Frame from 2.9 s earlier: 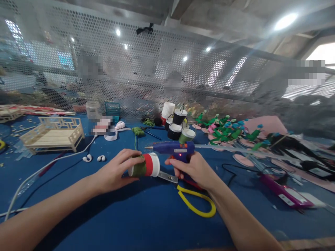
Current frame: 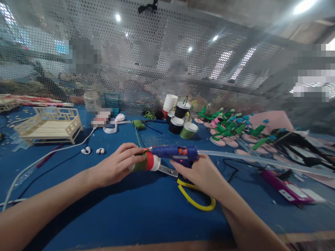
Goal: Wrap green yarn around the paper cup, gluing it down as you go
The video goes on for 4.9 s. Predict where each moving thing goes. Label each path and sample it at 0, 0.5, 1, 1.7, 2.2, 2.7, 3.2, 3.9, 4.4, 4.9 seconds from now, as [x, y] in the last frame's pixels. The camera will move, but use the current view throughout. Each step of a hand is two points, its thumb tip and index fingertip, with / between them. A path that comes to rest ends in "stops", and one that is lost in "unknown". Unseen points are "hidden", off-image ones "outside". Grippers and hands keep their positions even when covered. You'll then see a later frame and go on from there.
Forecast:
red and white paper cup wrapped in green yarn: [145, 162] [141, 156] [141, 156] [145, 162] [144, 159] [146, 163] [148, 165] [153, 173] [155, 174] [151, 168]
blue hot glue gun: [177, 153] [178, 156] [178, 155] [176, 151] [173, 134] hidden hidden hidden [176, 145] [176, 145]
left hand: [134, 163]/[147, 159] [136, 165]/[141, 149] [136, 165]/[141, 150] [134, 165]/[145, 159] [135, 166]/[143, 158] [136, 168]/[145, 163] [138, 174]/[146, 159] [143, 183]/[152, 167] [136, 175]/[153, 177] [146, 178]/[144, 156]
right hand: [173, 159]/[173, 167] [175, 162]/[170, 168] [174, 162]/[171, 167] [169, 158]/[174, 164] [170, 138]/[172, 146] unknown

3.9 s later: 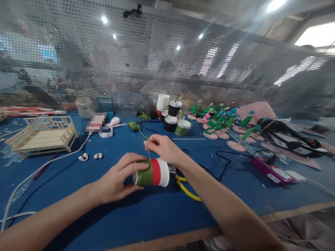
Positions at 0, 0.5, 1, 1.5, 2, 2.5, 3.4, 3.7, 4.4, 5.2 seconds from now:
red and white paper cup wrapped in green yarn: [151, 173] [153, 174] [150, 168] [148, 169] [149, 171] [150, 173] [146, 166] [143, 161] [140, 158] [138, 156]
blue hot glue gun: hidden [170, 144] [170, 144] [170, 144] [170, 144] [170, 144] [166, 137] [171, 134] [169, 146] [169, 151]
left hand: [143, 183]/[150, 167] [135, 176]/[152, 177] [146, 178]/[142, 157] [144, 179]/[143, 160] [145, 182]/[148, 162] [143, 182]/[149, 162] [140, 174]/[146, 157] [136, 167]/[144, 157] [134, 163]/[141, 154] [135, 165]/[136, 148]
right hand: [143, 142]/[147, 149] [141, 151]/[147, 157] [143, 149]/[150, 154] [143, 150]/[150, 155] [141, 151]/[146, 155] [137, 153]/[142, 156] [170, 145]/[169, 141] [168, 143]/[169, 142] [165, 154]/[174, 161] [165, 159]/[180, 166]

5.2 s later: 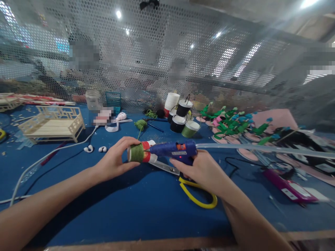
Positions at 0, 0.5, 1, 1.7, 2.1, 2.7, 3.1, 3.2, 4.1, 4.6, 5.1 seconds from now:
red and white paper cup wrapped in green yarn: [142, 152] [141, 151] [144, 157] [146, 158] [143, 156] [141, 152] [142, 153] [143, 156] [143, 154] [145, 155] [148, 163]
blue hot glue gun: [176, 151] [175, 152] [178, 148] [177, 148] [177, 150] [176, 152] [178, 150] [178, 149] [176, 134] [166, 142] hidden
left hand: [138, 161]/[141, 144] [139, 160]/[139, 143] [139, 163]/[144, 149] [139, 165]/[146, 152] [140, 164]/[141, 146] [140, 160]/[139, 144] [139, 162]/[141, 145] [139, 163]/[143, 148] [137, 160]/[144, 151] [138, 161]/[145, 155] [139, 167]/[148, 162]
right hand: [171, 158]/[186, 168] [171, 160]/[187, 170] [173, 155]/[185, 168] [173, 155]/[184, 167] [173, 157]/[175, 163] [171, 159]/[178, 166] [172, 158]/[184, 169] [172, 157]/[183, 168] [170, 140]/[174, 141] [162, 139]/[164, 146] [142, 142]/[144, 146]

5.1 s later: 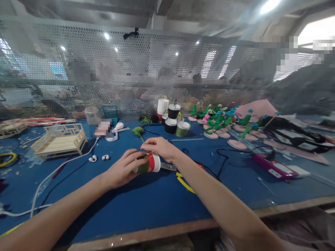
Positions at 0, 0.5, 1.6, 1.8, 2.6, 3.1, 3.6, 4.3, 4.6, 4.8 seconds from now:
red and white paper cup wrapped in green yarn: [148, 164] [150, 167] [155, 173] [155, 171] [154, 172] [144, 156] [143, 156] [145, 159] stops
left hand: [140, 169]/[148, 162] [146, 177]/[148, 158] [149, 185]/[153, 165] [149, 181]/[154, 166] [146, 177]/[153, 170] [143, 165]/[137, 150] [143, 165]/[137, 151] [140, 166]/[144, 157] [134, 163]/[145, 162] [139, 169]/[145, 158]
right hand: [140, 146]/[142, 150] [149, 137]/[152, 142] [146, 145]/[149, 150] [145, 149]/[149, 153] [144, 153]/[149, 157] [146, 152]/[147, 144] [144, 156]/[143, 147] [145, 149]/[142, 142] [145, 157]/[140, 143] [145, 158]/[140, 143]

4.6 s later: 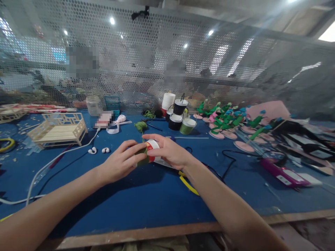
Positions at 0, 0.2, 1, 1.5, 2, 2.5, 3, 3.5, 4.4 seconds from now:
red and white paper cup wrapped in green yarn: [148, 152] [147, 153] [146, 150] [145, 155] [149, 164] [149, 163] [146, 158] [145, 157] [140, 150]
left hand: [134, 158]/[146, 157] [140, 164]/[147, 154] [147, 165]/[142, 140] [144, 164]/[144, 146] [146, 173]/[148, 146] [146, 173]/[145, 155] [142, 166]/[141, 149] [141, 166]/[140, 148] [137, 158]/[137, 143]
right hand: [147, 153]/[142, 137] [147, 154]/[142, 137] [147, 155]/[145, 130] [149, 146]/[147, 140] [156, 127]/[140, 142] [145, 129]/[135, 145] [174, 140]/[174, 138] [172, 146]/[172, 143] [165, 149]/[165, 148]

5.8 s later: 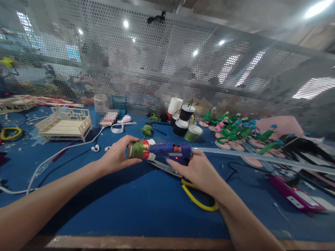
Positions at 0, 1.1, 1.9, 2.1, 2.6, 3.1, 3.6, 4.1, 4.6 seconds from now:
left hand: [139, 159]/[138, 142] [141, 160]/[144, 148] [139, 159]/[138, 143] [139, 159]/[139, 143] [139, 159]/[139, 143] [140, 158]/[143, 145] [142, 160]/[146, 149] [141, 159]/[145, 150] [140, 159]/[141, 144]
right hand: [169, 158]/[175, 165] [171, 155]/[180, 164] [170, 159]/[171, 163] [170, 159]/[172, 163] [170, 159]/[171, 163] [172, 156]/[175, 163] [171, 153]/[171, 157] [172, 153]/[171, 155] [171, 156]/[174, 163]

